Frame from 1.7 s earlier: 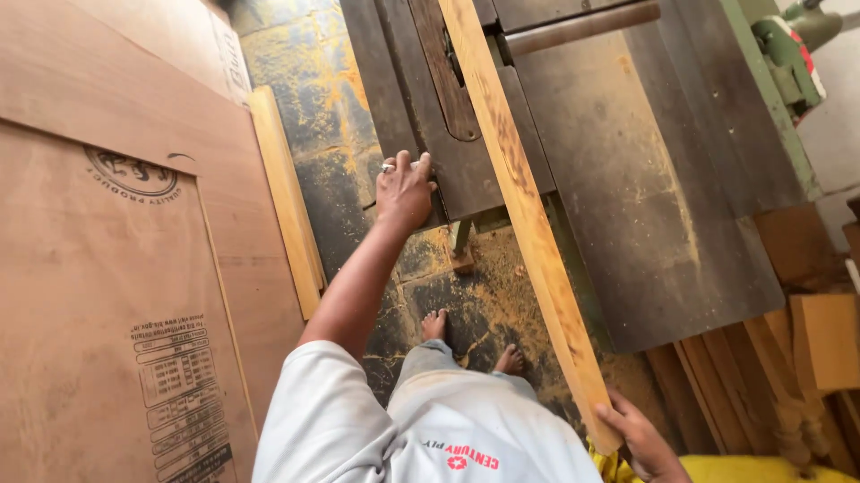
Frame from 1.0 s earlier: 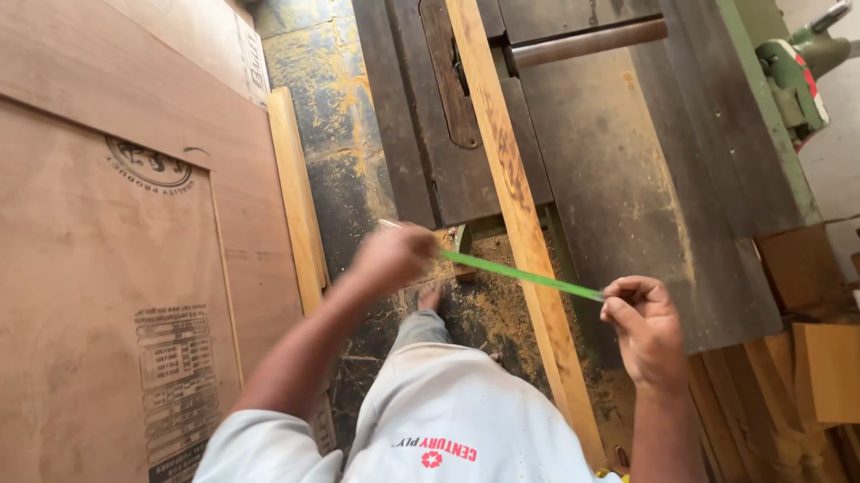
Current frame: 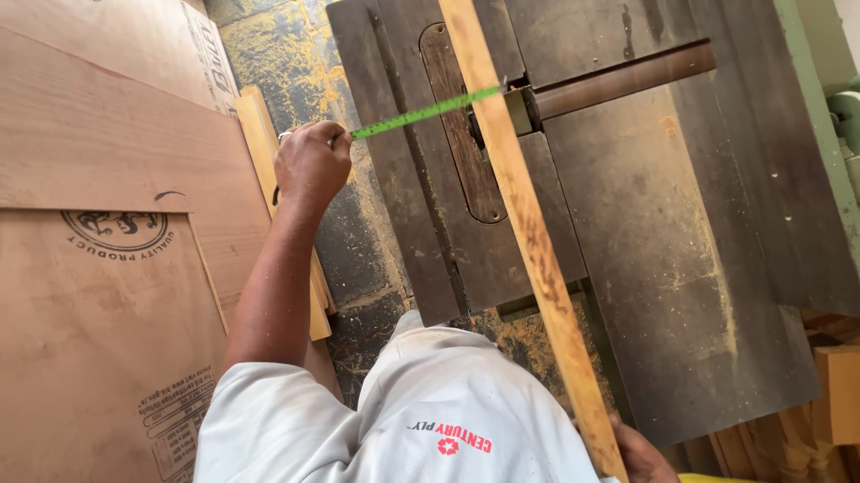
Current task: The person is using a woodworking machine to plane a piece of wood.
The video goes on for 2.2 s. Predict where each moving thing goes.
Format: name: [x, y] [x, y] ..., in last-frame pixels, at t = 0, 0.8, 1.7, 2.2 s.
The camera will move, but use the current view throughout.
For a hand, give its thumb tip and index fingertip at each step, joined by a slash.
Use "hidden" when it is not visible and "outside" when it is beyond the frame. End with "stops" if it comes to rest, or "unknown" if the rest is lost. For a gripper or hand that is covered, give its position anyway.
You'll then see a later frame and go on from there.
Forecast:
long light wooden plank: [527, 221] [510, 212] [511, 209] [508, 236]
white tape measure with green blade: [292, 141] [267, 174] [313, 172] hidden
left hand: [345, 137]/[341, 140] [313, 158]/[313, 160] [342, 160]/[337, 163] [452, 214]/[418, 180]
right hand: [618, 414]/[587, 423] [608, 433]/[635, 420] [613, 439]/[639, 415] [564, 369]/[587, 335]

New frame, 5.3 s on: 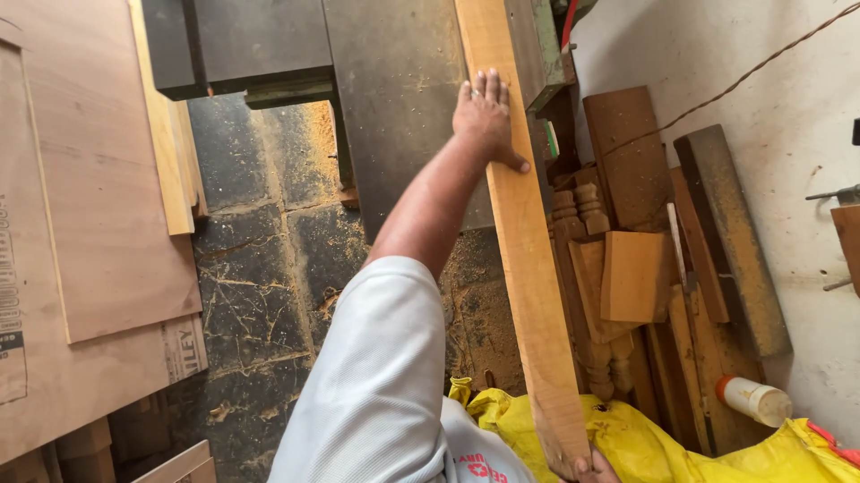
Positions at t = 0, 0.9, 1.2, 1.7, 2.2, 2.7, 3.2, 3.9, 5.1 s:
long light wooden plank: [517, 201] [494, 81] [489, 17] outside outside outside outside outside outside
left hand: [526, 177]/[502, 78] [499, 39]/outside [499, 7]/outside outside outside outside outside outside outside
right hand: [576, 454]/[571, 429] [556, 336]/[564, 321] [493, 183]/[501, 148] [476, 98]/[491, 54] [470, 31]/outside outside outside outside outside

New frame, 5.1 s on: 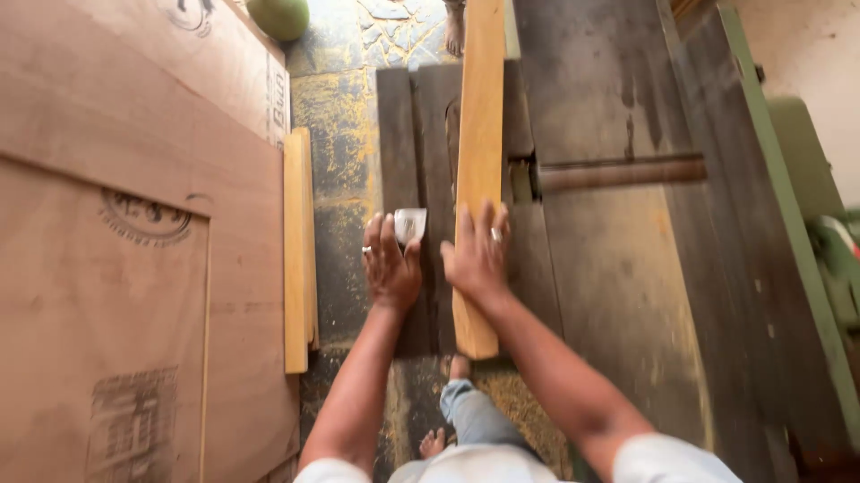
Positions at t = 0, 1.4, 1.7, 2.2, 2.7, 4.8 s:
long light wooden plank: [481, 121] outside outside outside [548, 464] outside
left hand: [419, 245]/[391, 220] outside/[523, 482] outside outside/[558, 482] outside/[527, 469] [791, 474]/[759, 444]
right hand: [444, 248]/[469, 205] outside outside outside outside unknown

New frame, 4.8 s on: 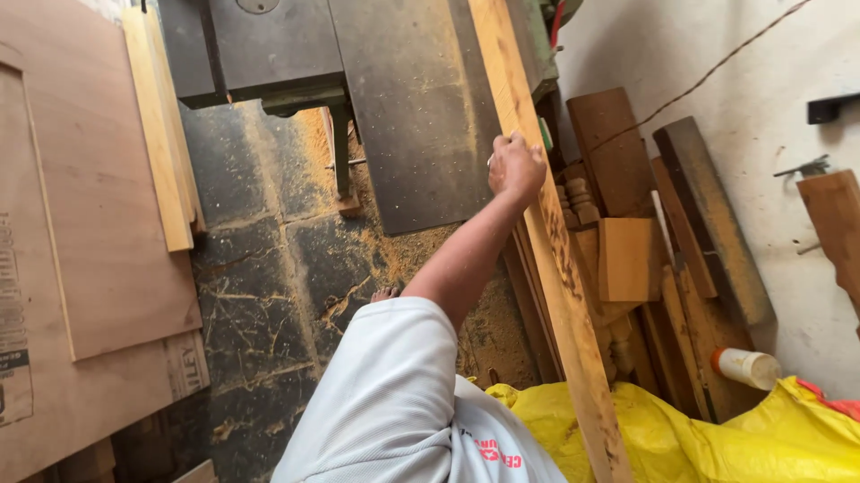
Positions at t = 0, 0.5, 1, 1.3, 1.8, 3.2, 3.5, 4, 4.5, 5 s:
long light wooden plank: [542, 215] [524, 167] [509, 102] [498, 40] outside outside outside outside outside outside
left hand: [537, 149]/[518, 140] [512, 77]/[499, 78] outside outside outside [299, 26]/[300, 15] [264, 43]/[264, 35] [245, 40]/[247, 35] [238, 52]/[239, 46] [188, 21]/[182, 10]

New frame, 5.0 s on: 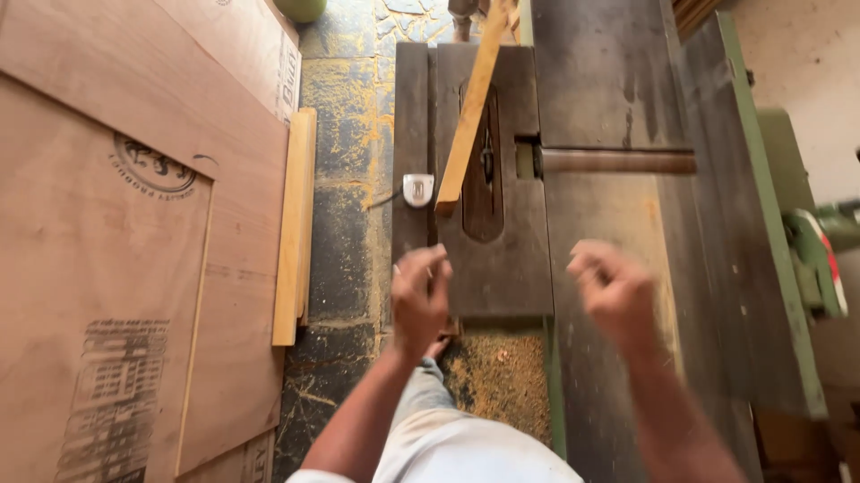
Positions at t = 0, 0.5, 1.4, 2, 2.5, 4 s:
long light wooden plank: [474, 101] [466, 185] [503, 342] [540, 390] [542, 384] outside
left hand: [445, 265]/[443, 254] [482, 305]/[447, 281] [488, 436]/[490, 428] outside/[555, 452] [511, 458]/[541, 417] [748, 475]/[723, 455]
right hand: [579, 260]/[577, 250] outside outside/[518, 482] outside outside outside

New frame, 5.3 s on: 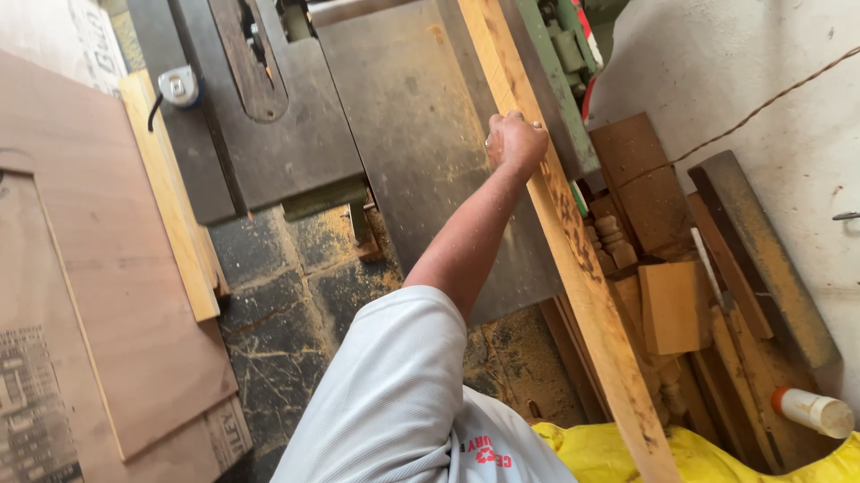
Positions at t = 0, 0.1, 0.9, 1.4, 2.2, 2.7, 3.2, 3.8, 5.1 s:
long light wooden plank: [558, 208] [551, 187] [522, 116] [495, 71] outside outside outside outside [275, 137]
left hand: [536, 125]/[523, 122] [532, 112]/[517, 111] [507, 42]/[494, 50] [531, 128]/[508, 114] [500, 31]/[486, 32] [470, 99]/[473, 96] [294, 129]/[294, 115] [292, 138]/[280, 122] [316, 251]/[316, 235]

